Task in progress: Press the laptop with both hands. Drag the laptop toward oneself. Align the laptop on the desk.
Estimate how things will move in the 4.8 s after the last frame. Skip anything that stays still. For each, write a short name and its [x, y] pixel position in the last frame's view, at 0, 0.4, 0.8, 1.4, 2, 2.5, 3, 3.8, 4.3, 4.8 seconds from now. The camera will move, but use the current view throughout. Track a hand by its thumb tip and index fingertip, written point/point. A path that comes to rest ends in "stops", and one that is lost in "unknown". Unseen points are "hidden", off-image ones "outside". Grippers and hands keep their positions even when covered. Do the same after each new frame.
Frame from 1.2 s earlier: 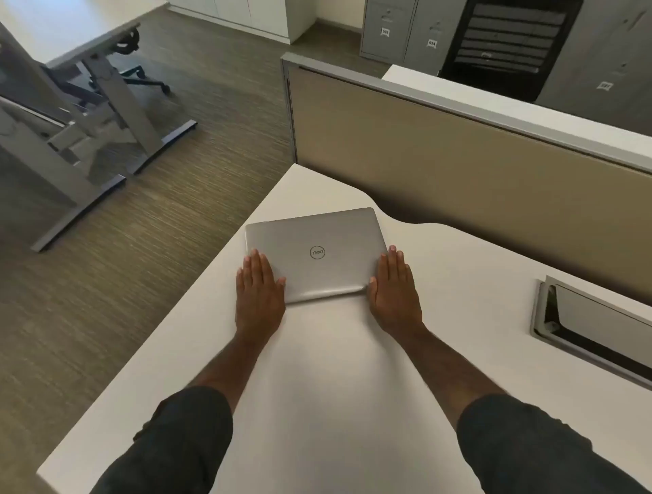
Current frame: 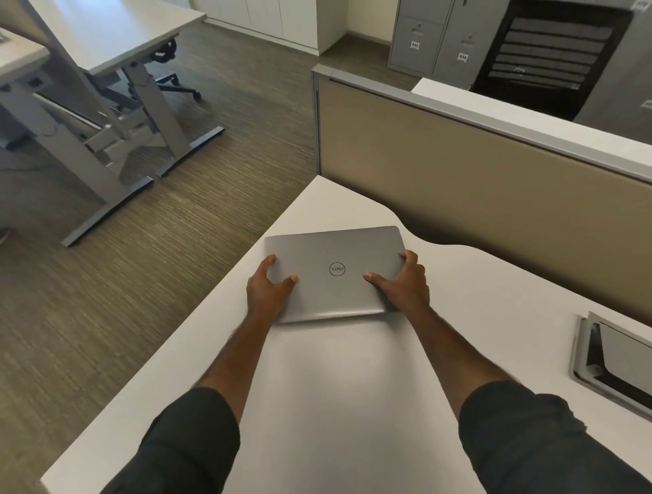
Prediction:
closed silver Dell laptop: [337, 273] [340, 289] [352, 330] [371, 416] outside outside outside outside outside outside
left hand: [295, 277]/[273, 258] [295, 297]/[269, 272] [301, 339]/[273, 307] [308, 420]/[277, 375] outside/[302, 455] outside/[317, 491] outside outside outside/[319, 482] outside/[336, 470]
right hand: [365, 275]/[400, 256] [372, 291]/[409, 267] [389, 336]/[432, 307] [415, 429]/[464, 389] outside/[513, 491] outside outside outside outside outside

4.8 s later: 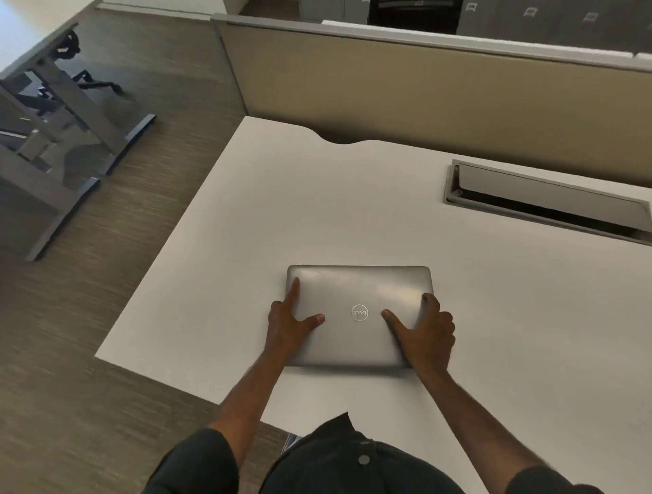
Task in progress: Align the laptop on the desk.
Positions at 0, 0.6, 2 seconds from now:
closed silver Dell laptop: [360, 314] [381, 315] [386, 319]
left hand: [323, 317]/[295, 280] [344, 305]/[320, 266] [346, 309]/[325, 272]
right hand: [386, 313]/[425, 300] [407, 322]/[452, 321] [410, 326]/[453, 325]

